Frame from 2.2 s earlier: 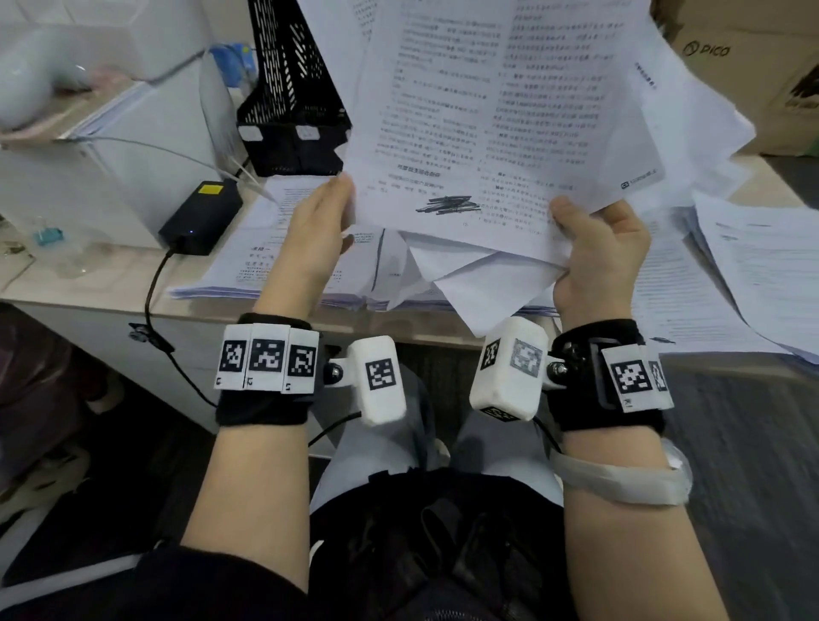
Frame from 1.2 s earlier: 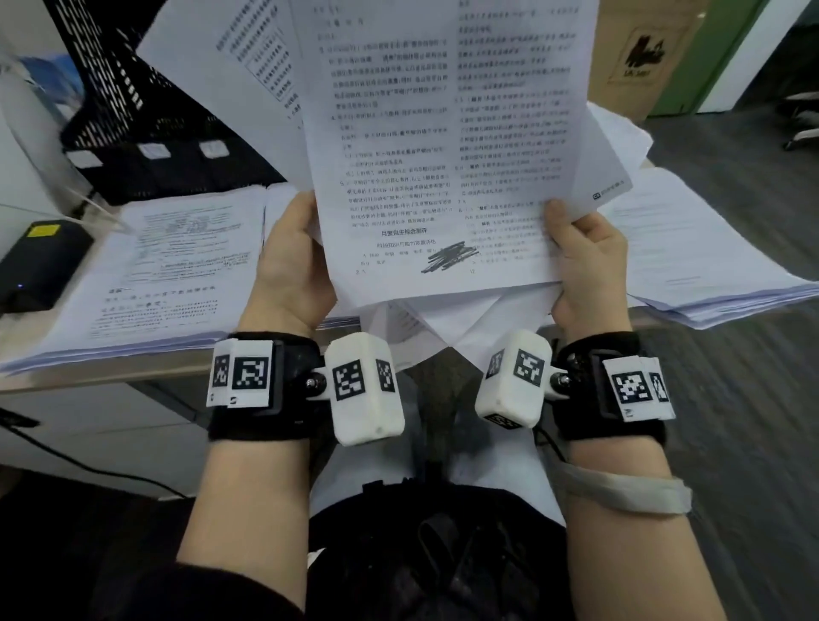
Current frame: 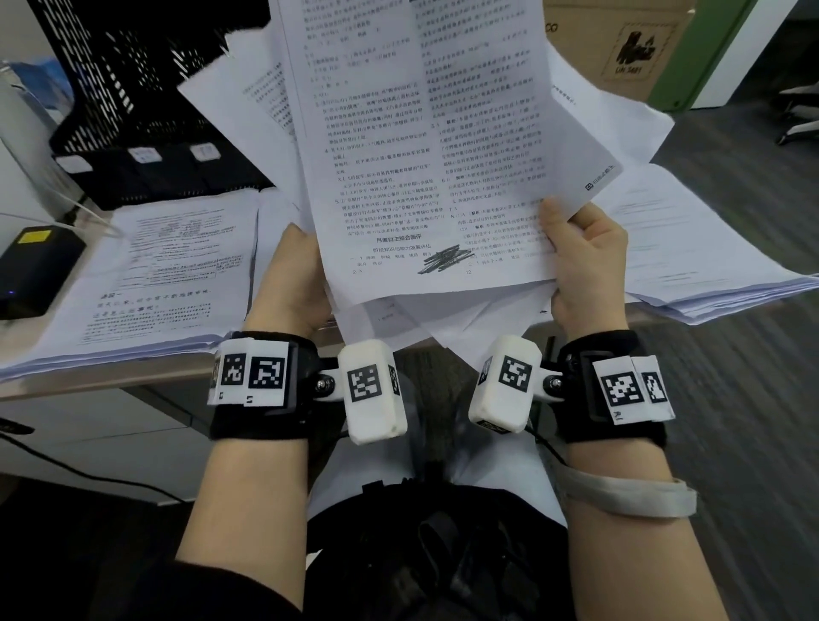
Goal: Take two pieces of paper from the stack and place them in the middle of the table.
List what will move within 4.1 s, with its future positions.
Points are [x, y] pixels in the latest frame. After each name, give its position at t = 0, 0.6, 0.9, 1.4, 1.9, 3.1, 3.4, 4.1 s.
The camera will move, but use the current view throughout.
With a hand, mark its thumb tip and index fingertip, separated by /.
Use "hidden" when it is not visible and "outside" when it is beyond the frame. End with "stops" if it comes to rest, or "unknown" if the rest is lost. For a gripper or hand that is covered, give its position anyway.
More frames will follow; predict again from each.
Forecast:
two-column printed sheets with large scribble: [422, 134] [483, 157] [518, 188] [508, 224] [511, 244] [528, 241] [536, 245] [536, 245]
printed worksheet with table and heading: [250, 102] [244, 72] [205, 76] [231, 35] [312, 52] [318, 74] [347, 73] [447, 72]
left hand: [368, 200]/[378, 201] [279, 162]/[251, 160] [237, 154]/[204, 157] [262, 124]/[233, 136] [333, 137]/[313, 140] [346, 164]/[305, 182] [364, 158]/[319, 176] [402, 170]/[407, 154]
right hand: [543, 199]/[534, 196] [555, 224]/[556, 228] [604, 221]/[593, 224] [603, 237]/[592, 236] [629, 228]/[625, 260] [573, 284]/[572, 288] [566, 261]/[557, 320] [573, 199]/[578, 200]

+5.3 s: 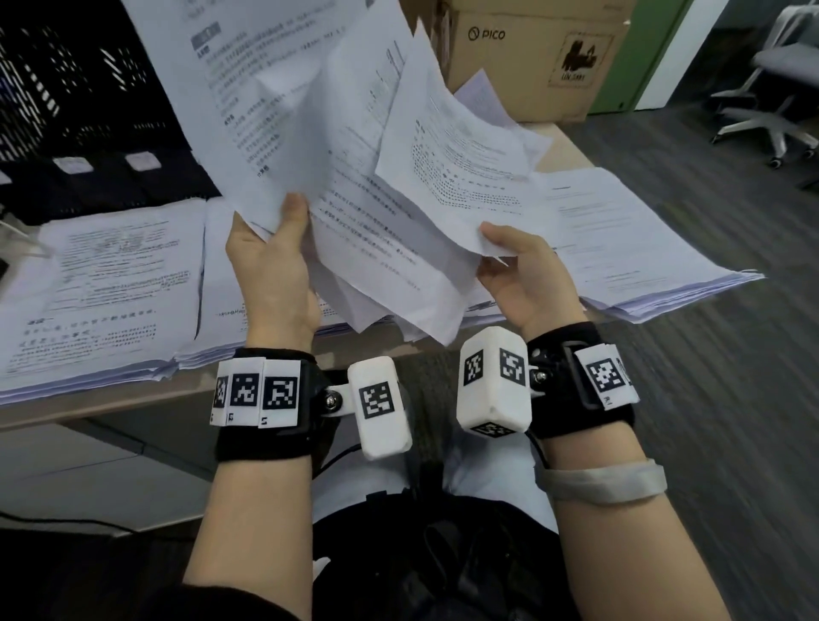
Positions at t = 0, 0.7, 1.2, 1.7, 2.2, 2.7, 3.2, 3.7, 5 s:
printed worksheet with table and heading: [454, 154] [515, 78] [442, 89] [363, 114] [290, 114] [158, 209] [175, 235] [143, 228] [129, 284]
printed math sheets: [275, 109] [334, 132] [333, 212] [365, 303] [331, 310] [265, 169] [242, 197] [229, 212] [236, 162]
left hand: [302, 194]/[287, 177] [261, 186]/[272, 172] [309, 214]/[310, 187] [282, 204]/[194, 148] [229, 209]/[244, 218] [82, 324]/[73, 299] [138, 362]/[83, 276] outside/[53, 307] [20, 298]/[58, 280]
right hand: [474, 234]/[475, 226] [522, 184]/[534, 181] [478, 207]/[495, 178] [426, 233]/[437, 205] [367, 227]/[383, 193] [311, 237]/[296, 209] [293, 243]/[270, 216] [292, 243]/[270, 218] [322, 227]/[312, 212]

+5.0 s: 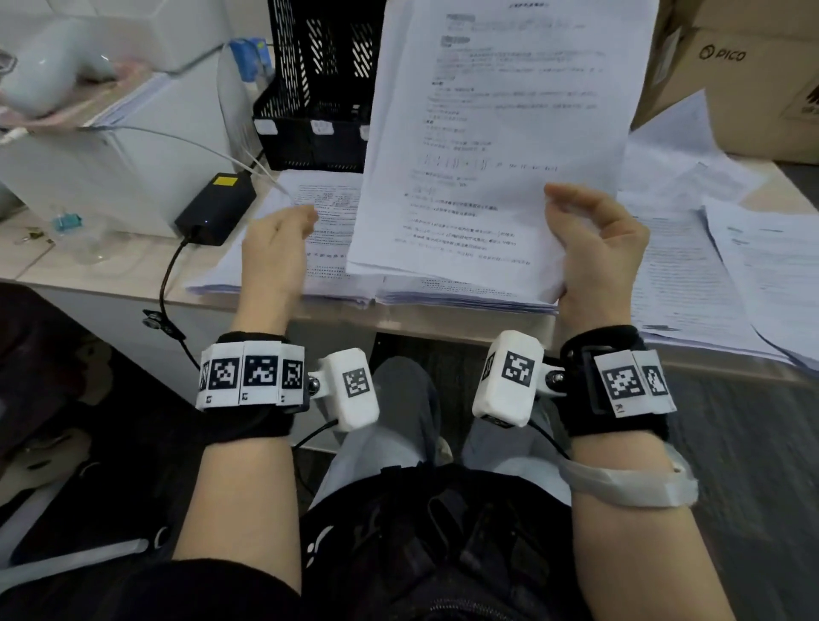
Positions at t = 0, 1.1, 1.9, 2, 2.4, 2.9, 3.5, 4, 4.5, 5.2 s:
printed math sheets: [499, 134] [732, 166] [797, 213] [801, 237] [790, 281] [806, 287] outside stops
two-column printed sheet with small scribble: [685, 160] [685, 160] [685, 160] [685, 160] [685, 160] [685, 160] [685, 160] [685, 160] [685, 160] [702, 103]
printed worksheet with table and heading: [589, 128] [589, 128] [589, 128] [589, 128] [589, 128] [589, 128] [589, 128] [589, 128] [589, 128] [612, 48]
left hand: [301, 213]/[318, 209] [601, 166]/[627, 157] [765, 226]/[768, 208] [772, 240]/[769, 222] [800, 320]/[782, 289] outside/[787, 277] [734, 151]/[732, 155] [610, 156]/[568, 155] [595, 160]/[558, 163] [614, 125]/[615, 124]
right hand: [545, 207]/[546, 190] outside outside outside outside outside [787, 185]/[786, 180] [658, 214]/[742, 197] [639, 234]/[739, 227] [638, 232]/[738, 225]

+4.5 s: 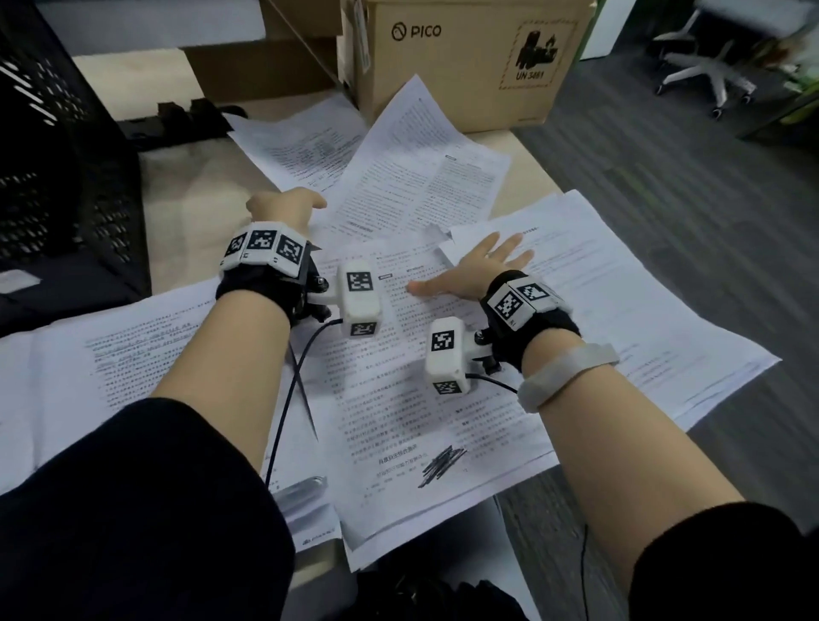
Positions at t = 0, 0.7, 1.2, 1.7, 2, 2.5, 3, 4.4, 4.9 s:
two-column printed sheet with small scribble: [416, 173] [398, 140] [341, 47] [368, 60] [390, 118] [435, 192] [421, 304] [386, 395] [386, 395]
printed worksheet with table and heading: [301, 147] [266, 59] outside outside outside outside outside [478, 272] [379, 304]
sheet of dense printed text: hidden hidden hidden hidden hidden hidden hidden [115, 394] [19, 441]
left hand: [327, 204]/[291, 206] [324, 163]/[322, 167] [218, 24]/[217, 31] [217, 89]/[218, 78] [236, 236]/[219, 220] [79, 368]/[102, 356] outside [51, 478]/[100, 446] [42, 507]/[103, 453]
right hand: [408, 293]/[501, 239] [404, 294]/[499, 240] [405, 291]/[501, 239] [479, 179]/[447, 220] [461, 272]/[454, 234] [510, 341]/[512, 350] [523, 375]/[527, 378] [564, 375]/[571, 418] [526, 384]/[518, 401]

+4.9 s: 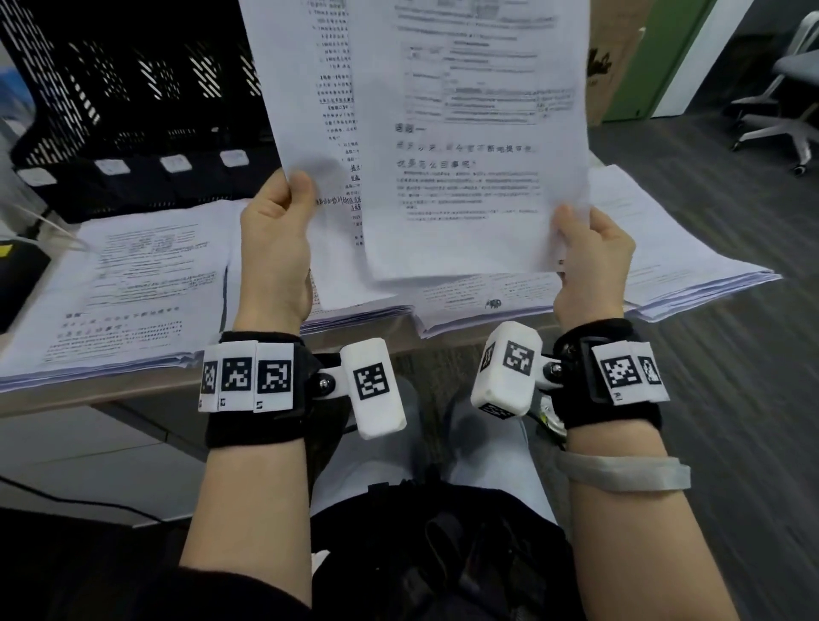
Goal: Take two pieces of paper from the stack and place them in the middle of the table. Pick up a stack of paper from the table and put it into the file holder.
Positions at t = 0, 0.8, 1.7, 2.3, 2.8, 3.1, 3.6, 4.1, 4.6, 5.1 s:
printed worksheet with table and heading: [473, 109] [371, 102] [113, 148] [195, 217] [162, 270] [139, 287] stops
sheet of dense printed text: [314, 128] hidden [298, 265] [312, 253] stops
thick stack of printed papers: [659, 250] [659, 250] [659, 250] [659, 250] [659, 250] [659, 250] [659, 250] [659, 250] [659, 250] [629, 241]
left hand: [305, 173]/[330, 163] [274, 158]/[305, 177] [64, 226]/[84, 209] [78, 297]/[87, 278] outside outside outside [211, 250]/[225, 229] [475, 251]/[491, 247] [528, 285]/[519, 295]
right hand: [555, 212]/[548, 212] [476, 157]/[461, 160] [371, 275]/[390, 245] [267, 237]/[260, 246] [219, 280]/[235, 283] [189, 293]/[207, 293] [163, 276]/[209, 274] [333, 221]/[334, 241] [573, 251]/[562, 247] [636, 274]/[675, 294]

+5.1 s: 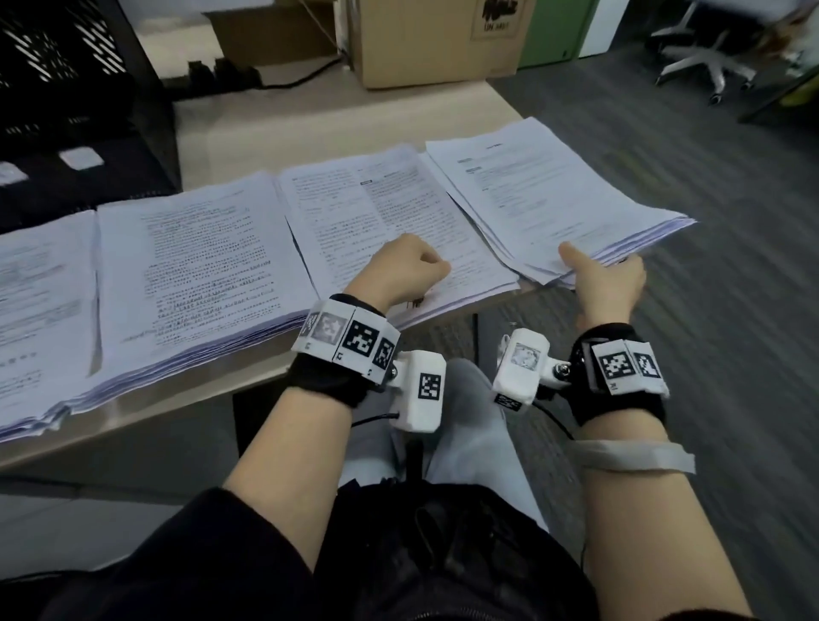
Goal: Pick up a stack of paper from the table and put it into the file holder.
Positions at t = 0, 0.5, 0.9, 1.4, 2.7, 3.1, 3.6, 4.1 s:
thick stack of printed papers: [550, 201] [573, 164] outside outside [225, 124] [236, 132] [126, 34] outside
left hand: [446, 267]/[435, 281] [448, 268]/[443, 277] [358, 179]/[360, 170] [132, 22]/[99, 16] [201, 196]/[158, 170] [203, 207]/[172, 191] [33, 137]/outside [29, 96]/[4, 69]
right hand: [555, 240]/[598, 253] [578, 247]/[582, 220] [589, 160]/[605, 106] [464, 112]/[456, 58] [369, 171]/[374, 182] [373, 186]/[386, 199] [361, 136]/[348, 137] [203, 91]/[213, 83]

